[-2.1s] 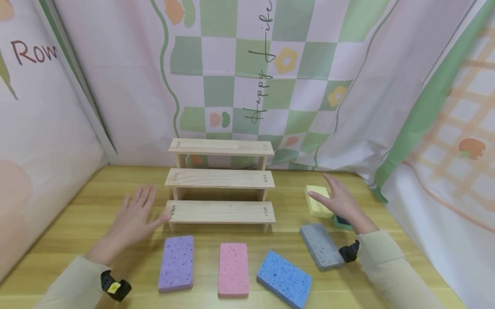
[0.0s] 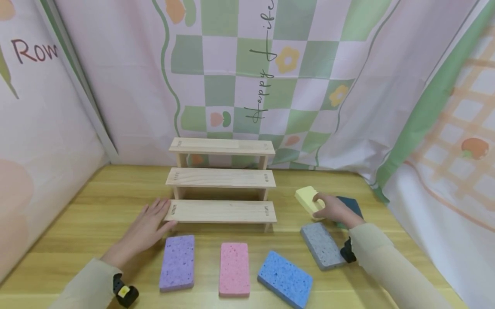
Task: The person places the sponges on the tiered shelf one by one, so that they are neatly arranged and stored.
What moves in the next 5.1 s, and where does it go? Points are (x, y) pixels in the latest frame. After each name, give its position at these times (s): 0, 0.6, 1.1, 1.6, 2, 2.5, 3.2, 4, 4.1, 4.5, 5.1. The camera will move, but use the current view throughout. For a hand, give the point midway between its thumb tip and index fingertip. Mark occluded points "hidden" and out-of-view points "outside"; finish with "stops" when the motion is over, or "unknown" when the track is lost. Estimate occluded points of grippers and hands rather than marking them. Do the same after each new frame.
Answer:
yellow sponge: (312, 203) (310, 203) (311, 196) (313, 183) (310, 171) (294, 159) (264, 156) (236, 147) (232, 146) (219, 145) (208, 144)
right hand: (323, 209) (326, 208) (328, 200) (330, 188) (328, 176) (312, 164) (284, 162) (254, 152) (250, 151) (238, 149) (227, 148)

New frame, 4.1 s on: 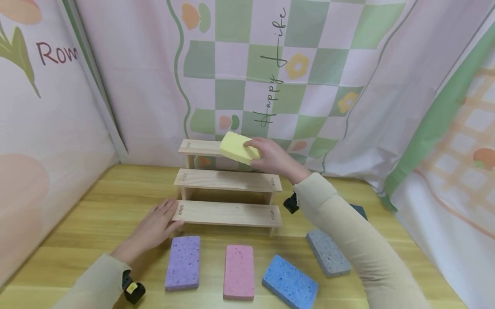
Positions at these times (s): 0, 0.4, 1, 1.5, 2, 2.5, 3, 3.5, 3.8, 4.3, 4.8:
yellow sponge: (241, 149) (228, 147) (217, 146) stops
right hand: (258, 154) (247, 152) (235, 151) (234, 149) (234, 146) (233, 147) (236, 144) (251, 142) (263, 148) (283, 159) (302, 166)

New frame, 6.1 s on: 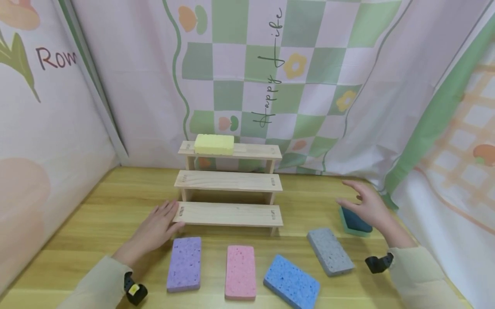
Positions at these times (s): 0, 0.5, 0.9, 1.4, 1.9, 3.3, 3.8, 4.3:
green sponge with dark scouring pad: (356, 220) (356, 220) (356, 219) (355, 219) (355, 218) (354, 213) (346, 202) (334, 184)
right hand: (350, 190) (355, 208) (358, 216) (361, 219) (363, 220) (365, 214) (356, 203) (346, 188)

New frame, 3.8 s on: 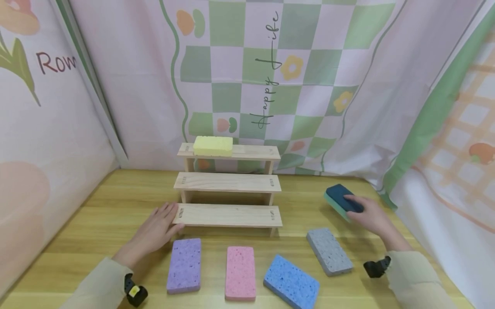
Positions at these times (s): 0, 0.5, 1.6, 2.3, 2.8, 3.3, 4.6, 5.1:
green sponge with dark scouring pad: (344, 202) (332, 184) (305, 148) (276, 147) (265, 149) (258, 148) stops
right hand: (355, 203) (344, 188) (319, 152) (291, 151) (280, 153) (273, 152) (271, 148) (271, 148)

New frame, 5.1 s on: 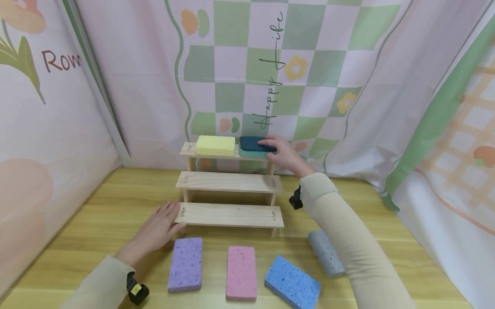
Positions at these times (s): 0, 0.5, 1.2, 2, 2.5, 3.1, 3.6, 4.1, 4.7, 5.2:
right hand: (274, 149) (279, 147) (294, 153) (310, 180) (318, 202) (325, 220) (331, 232) (335, 240) stops

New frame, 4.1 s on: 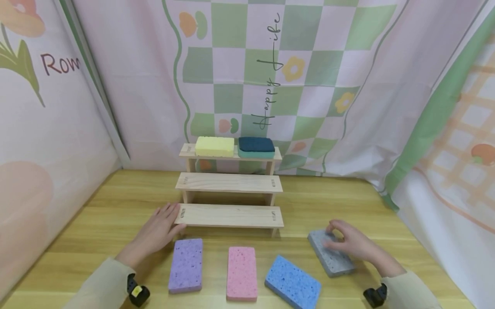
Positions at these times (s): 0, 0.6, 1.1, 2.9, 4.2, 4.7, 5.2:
gray sponge: (332, 252) (332, 253) (331, 252) (326, 236) (323, 189) (307, 179) (291, 178)
right hand: (334, 239) (339, 242) (337, 240) (335, 233) (334, 190) (319, 182) (303, 181)

